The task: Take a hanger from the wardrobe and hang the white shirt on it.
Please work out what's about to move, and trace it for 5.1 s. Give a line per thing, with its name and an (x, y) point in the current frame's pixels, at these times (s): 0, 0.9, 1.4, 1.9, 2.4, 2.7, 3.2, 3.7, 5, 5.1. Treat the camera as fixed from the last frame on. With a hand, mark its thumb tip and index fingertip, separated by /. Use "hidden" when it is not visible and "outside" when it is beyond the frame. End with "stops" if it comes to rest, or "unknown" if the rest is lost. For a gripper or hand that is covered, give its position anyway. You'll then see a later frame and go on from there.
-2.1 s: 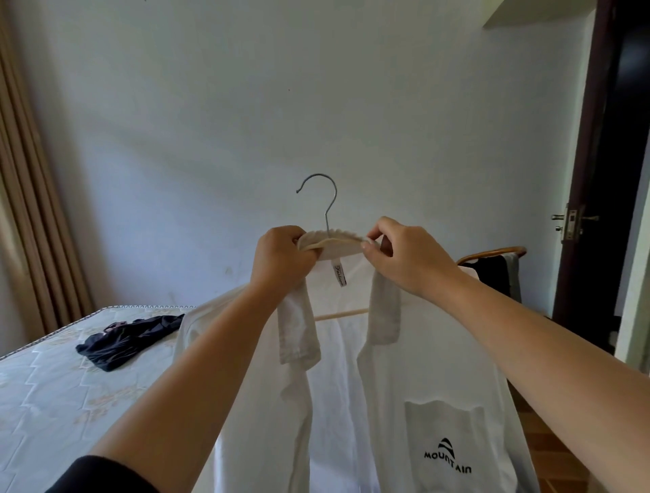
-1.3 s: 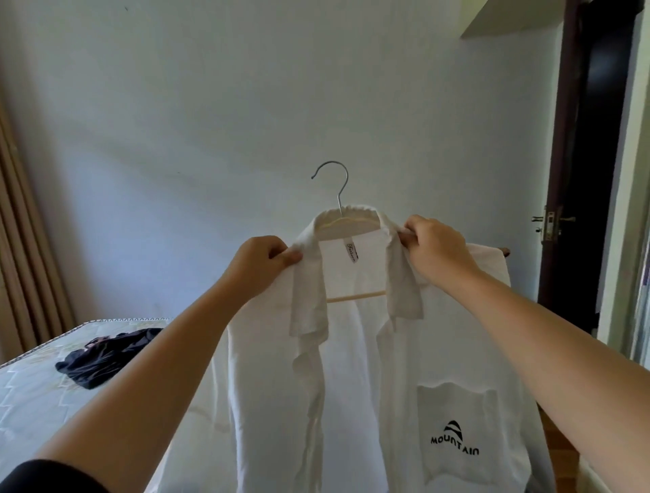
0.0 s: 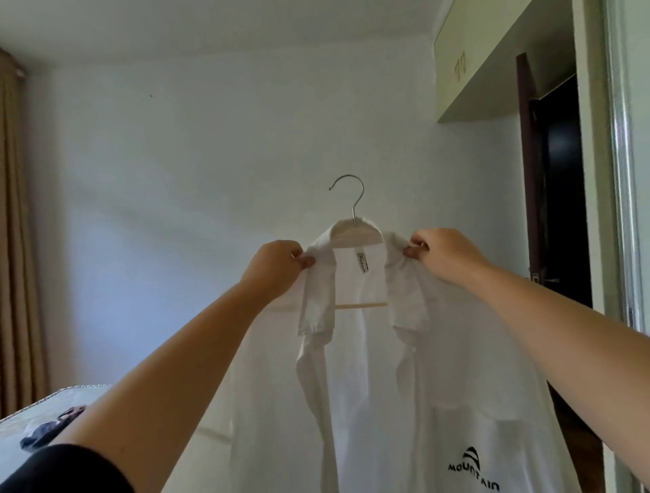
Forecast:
white shirt: (366, 386) (557, 370) (612, 243) outside outside outside hidden hidden hidden hidden
cream hanger with metal hook: (356, 235) (531, 253) (586, 148) outside outside outside hidden hidden hidden hidden
left hand: (309, 252)/(298, 266) (484, 269)/(478, 278) (540, 180)/(531, 181) (640, 103)/(617, 109) outside outside unknown
right hand: (403, 244)/(413, 252) (578, 262)/(585, 267) (639, 157)/(648, 154) outside outside unknown

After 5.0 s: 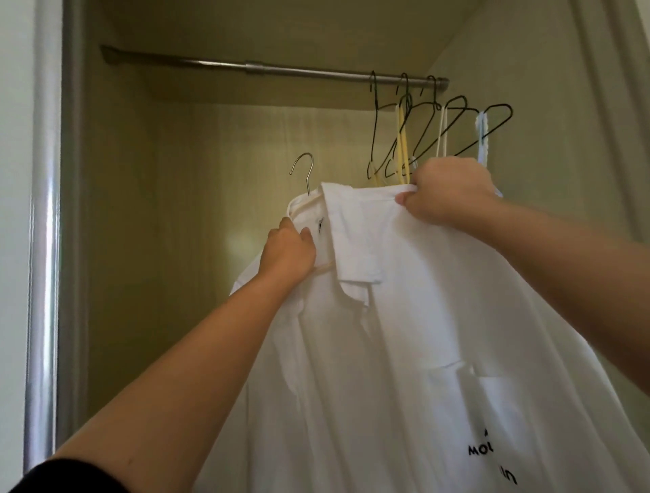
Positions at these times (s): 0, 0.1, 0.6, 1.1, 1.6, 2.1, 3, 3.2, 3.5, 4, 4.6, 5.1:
white shirt: (386, 356) (374, 343) (326, 293) (320, 271) (311, 267) (262, 250) (226, 231) (229, 243) (231, 262) (235, 272) (219, 276) (248, 239)
cream hanger with metal hook: (309, 191) (298, 184) (242, 142) (240, 142) (229, 113) (219, 86) hidden hidden hidden (212, 70) stops
left hand: (300, 225)/(289, 225) (294, 215)/(284, 215) (320, 157)/(323, 147) (304, 159)/(301, 151) (297, 155)/(286, 138) (254, 126)/(268, 129) (217, 128)/(220, 121) (214, 136)/(217, 134) (215, 151)/(219, 160) (232, 173)/(220, 184) (159, 178)/(140, 179) outside
right hand: (401, 187)/(420, 196) (390, 178)/(407, 191) (322, 133)/(318, 132) (320, 137)/(327, 143) (294, 139)/(280, 135) (264, 99)/(246, 91) (230, 85)/(217, 79) (222, 93)/(213, 87) (222, 120)/(241, 97) (222, 163)/(240, 145) (197, 179)/(223, 166) (45, 150)/(93, 123)

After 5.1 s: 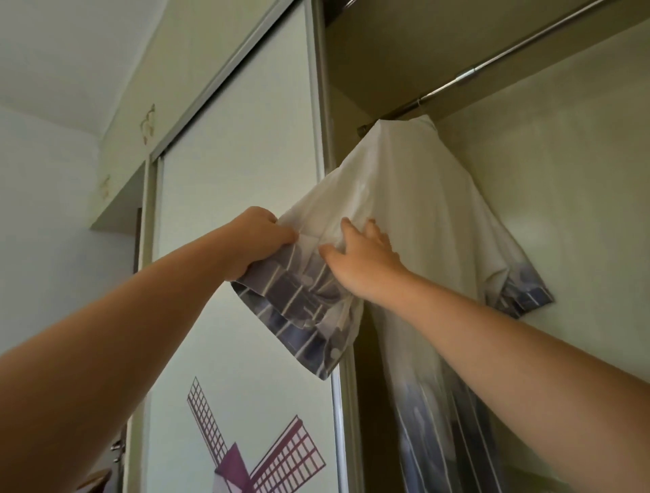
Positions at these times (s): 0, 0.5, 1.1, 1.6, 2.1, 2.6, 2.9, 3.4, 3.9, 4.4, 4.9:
white shirt: (427, 264) (424, 265) (420, 267) (427, 264) (428, 257) (430, 254) (429, 255) (431, 262) (446, 426) stops
left hand: (297, 234)/(291, 245) (259, 211)/(255, 221) (263, 244)/(275, 221) (218, 184)/(210, 173) (221, 173)/(247, 172) (232, 141)/(275, 144) (253, 131)/(291, 143) (309, 168)/(342, 176) (344, 312)/(361, 295) outside outside
right hand: (320, 238)/(339, 211) (255, 285)/(282, 219) (259, 224)/(268, 216) (253, 249)/(256, 217) (296, 180)/(291, 155) (330, 145)/(342, 115) (259, 172)/(270, 132) (306, 163)/(305, 137) (394, 278)/(389, 282) (412, 468)/(400, 486) outside

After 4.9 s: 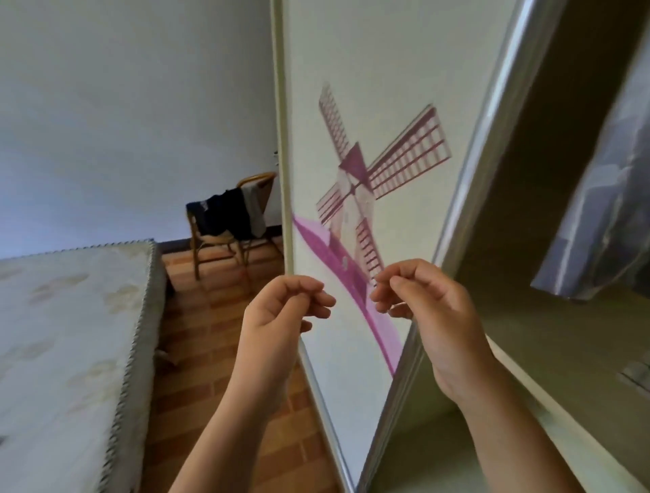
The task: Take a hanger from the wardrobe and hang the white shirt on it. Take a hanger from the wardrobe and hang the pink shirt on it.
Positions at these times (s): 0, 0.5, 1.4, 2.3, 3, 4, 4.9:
cream hanger with pink tips: hidden hidden hidden outside outside outside (529, 462)
left hand: (300, 289)/(327, 289) (206, 327)/(229, 321) outside outside outside outside (461, 439)/(451, 353)
right hand: (386, 274)/(371, 281) (263, 303)/(245, 314) outside outside outside outside outside/(538, 401)

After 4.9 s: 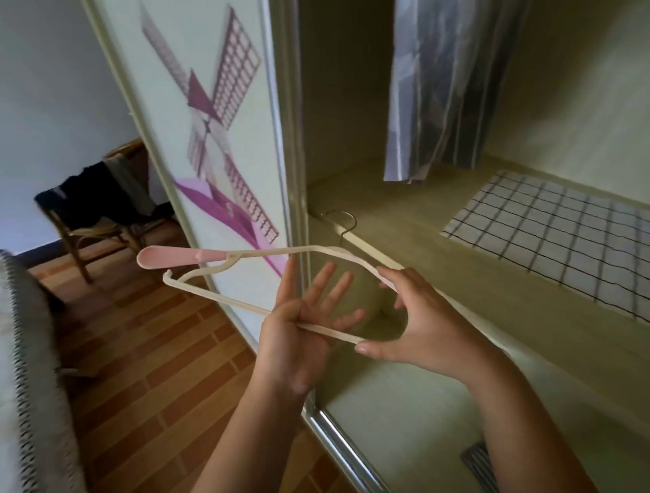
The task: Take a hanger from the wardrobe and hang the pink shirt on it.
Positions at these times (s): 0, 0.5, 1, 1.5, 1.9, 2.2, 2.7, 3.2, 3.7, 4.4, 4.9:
cream hanger with pink tips: (320, 283) (64, 339) outside outside outside outside outside outside outside outside outside
left hand: (318, 307)/(304, 246) (124, 363)/(97, 295) outside outside outside outside outside outside outside outside outside
right hand: (354, 347)/(370, 259) (157, 384)/(164, 278) outside outside outside outside outside outside outside outside outside

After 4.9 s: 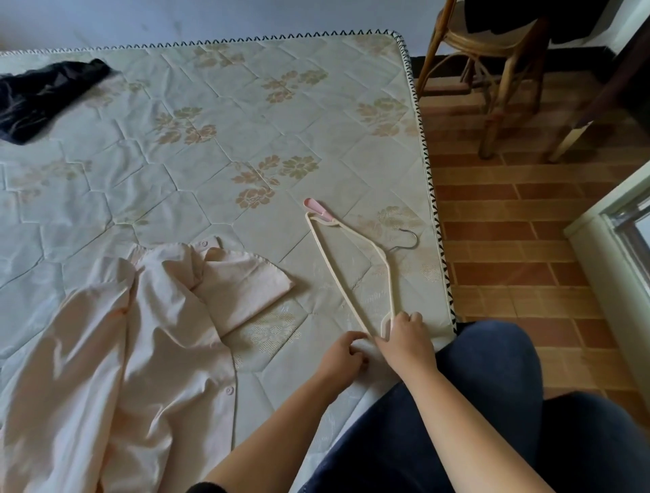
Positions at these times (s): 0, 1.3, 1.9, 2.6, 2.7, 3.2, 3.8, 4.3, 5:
cream hanger with pink tips: (361, 274) (343, 278) (343, 278) (343, 278) (343, 278) (343, 278) hidden hidden hidden
pale pink shirt: (137, 366) (144, 397) (194, 360) (226, 336) (230, 330) (384, 219) outside (493, 154) (495, 170)
left hand: (351, 355)/(366, 336) (288, 344)/(289, 351) (336, 336)/(324, 316) (310, 313)/(315, 336) (322, 275)/(332, 295) outside outside outside outside
right hand: (373, 330)/(397, 318) (275, 403)/(279, 374) (363, 310)/(353, 307) (330, 337)/(351, 342) (330, 320)/(341, 327) outside/(505, 9) unknown

